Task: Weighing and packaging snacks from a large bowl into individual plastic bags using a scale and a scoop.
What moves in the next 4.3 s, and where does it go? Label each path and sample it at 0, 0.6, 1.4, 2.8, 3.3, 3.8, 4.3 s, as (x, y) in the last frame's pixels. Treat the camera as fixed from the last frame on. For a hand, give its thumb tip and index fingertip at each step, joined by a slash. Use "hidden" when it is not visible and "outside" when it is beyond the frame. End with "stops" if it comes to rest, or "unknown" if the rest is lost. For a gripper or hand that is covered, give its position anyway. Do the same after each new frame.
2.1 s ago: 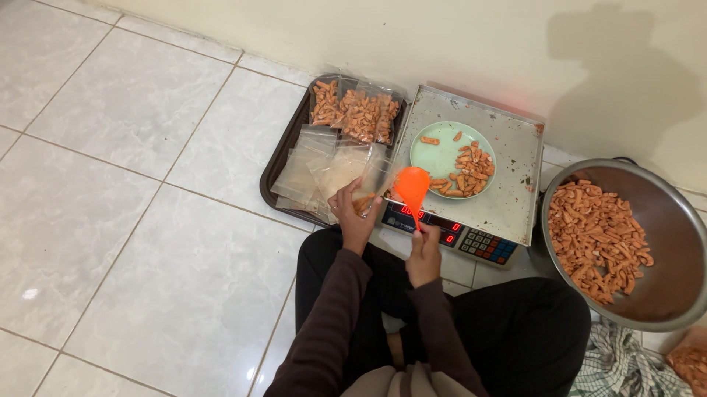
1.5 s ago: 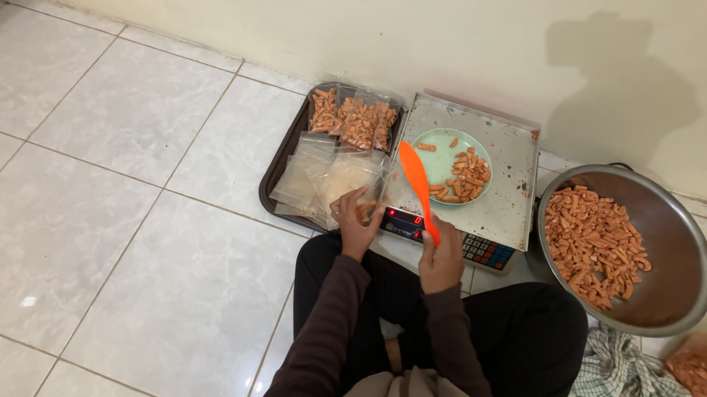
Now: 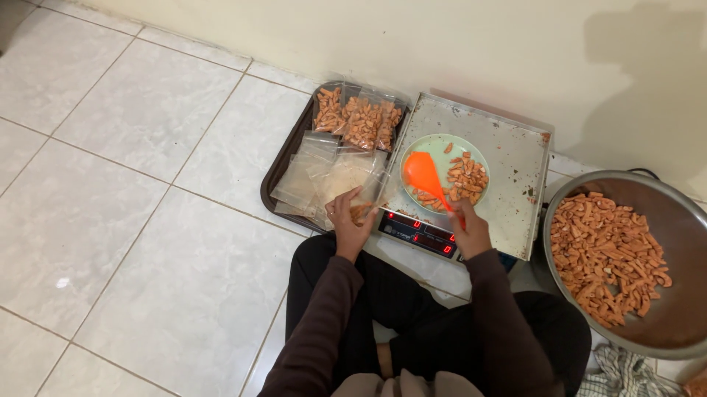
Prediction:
orange plastic scoop: (425, 178) (436, 165) (436, 189) (455, 177) (429, 189) (426, 170) (456, 154)
right hand: (448, 215)/(450, 206) (462, 208)/(458, 200) (461, 223)/(464, 211) (472, 217)/(477, 204) (456, 223)/(455, 216) (455, 214)/(455, 199) (469, 190)/(474, 176)

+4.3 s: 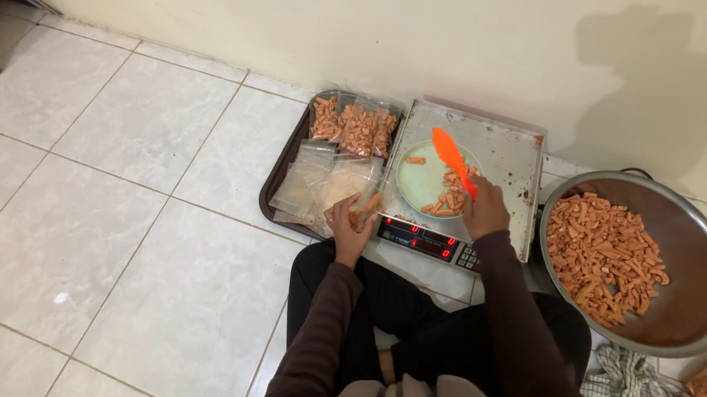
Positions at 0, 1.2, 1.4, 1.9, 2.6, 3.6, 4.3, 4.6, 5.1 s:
orange plastic scoop: (452, 158) (432, 201) (427, 197) (432, 175) (445, 200) (408, 177) (446, 188) (427, 197) (442, 168)
right hand: (466, 193)/(471, 179) (460, 235)/(461, 227) (456, 231)/(452, 227) (455, 227)/(452, 215) (474, 232)/(475, 224) (438, 217)/(439, 201) (467, 223)/(469, 215) (457, 227)/(457, 220) (465, 215)/(465, 199)

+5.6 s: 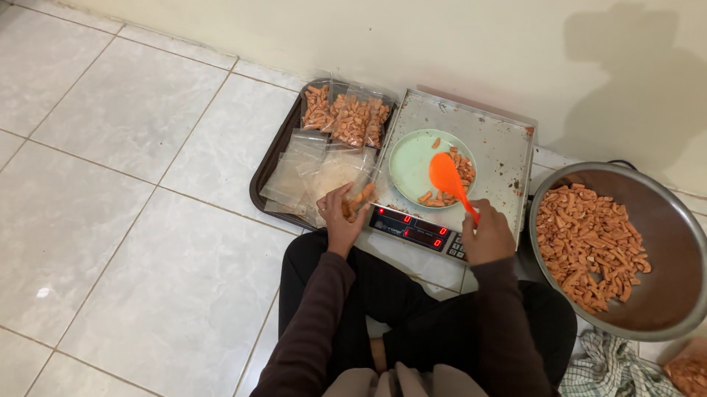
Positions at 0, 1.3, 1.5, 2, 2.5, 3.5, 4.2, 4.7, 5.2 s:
orange plastic scoop: (450, 181) (431, 158) (407, 168) (453, 152) (424, 161) (404, 168) (422, 184) (413, 164) (462, 163)
right hand: (468, 216)/(472, 206) (451, 204)/(451, 195) (428, 214)/(430, 196) (461, 189)/(467, 177) (442, 194)/(445, 181) (436, 210)/(433, 192) (459, 209)/(454, 205) (442, 208)/(441, 192) (483, 202)/(486, 188)

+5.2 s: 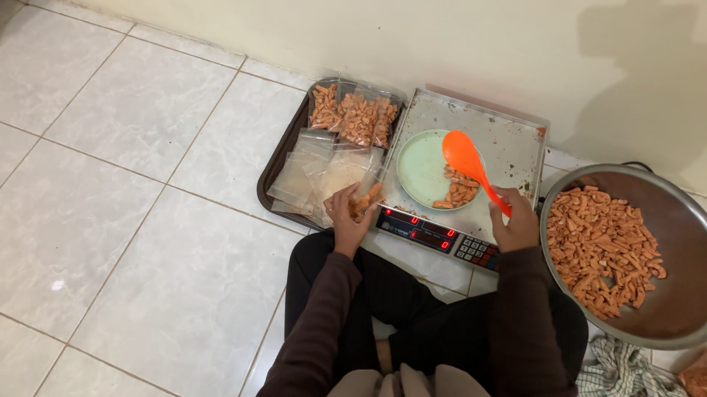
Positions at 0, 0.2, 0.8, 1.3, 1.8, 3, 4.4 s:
orange plastic scoop: (468, 163) (451, 166) (442, 193) (454, 165) (425, 163) (414, 162) (423, 163)
right hand: (490, 203)/(493, 189) (478, 207)/(479, 194) (485, 220)/(479, 210) (493, 204)/(488, 194) (457, 206)/(455, 190) (444, 208)/(443, 190) (454, 210)/(452, 191)

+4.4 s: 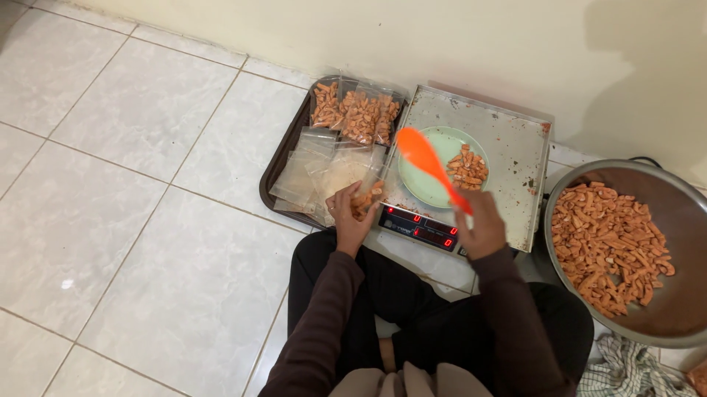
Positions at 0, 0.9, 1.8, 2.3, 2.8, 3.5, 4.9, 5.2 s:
orange plastic scoop: (425, 160) (447, 160) (422, 157) (466, 164) (425, 177) (416, 169) (431, 183) (444, 166)
right hand: (457, 207)/(454, 188) (467, 200)/(469, 187) (450, 205)/(451, 189) (479, 201)/(484, 189) (454, 212)/(454, 203) (444, 212)/(443, 195) (469, 212)/(464, 206) (476, 206)/(473, 197)

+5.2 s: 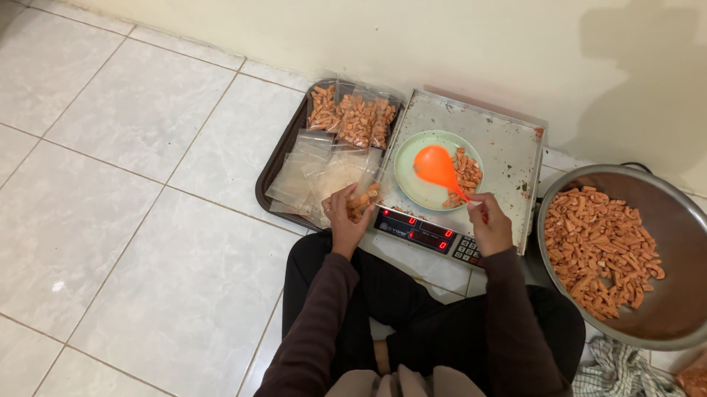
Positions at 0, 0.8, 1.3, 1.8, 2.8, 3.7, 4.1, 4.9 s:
orange plastic scoop: (440, 170) (481, 171) (471, 178) (448, 168) (405, 173) (429, 174) (427, 155) (406, 167)
right hand: (472, 209)/(469, 201) (491, 209)/(497, 195) (492, 215)/(496, 204) (464, 209)/(468, 195) (432, 217)/(432, 197) (463, 200)/(456, 194) (459, 198)/(453, 188) (435, 210)/(432, 191)

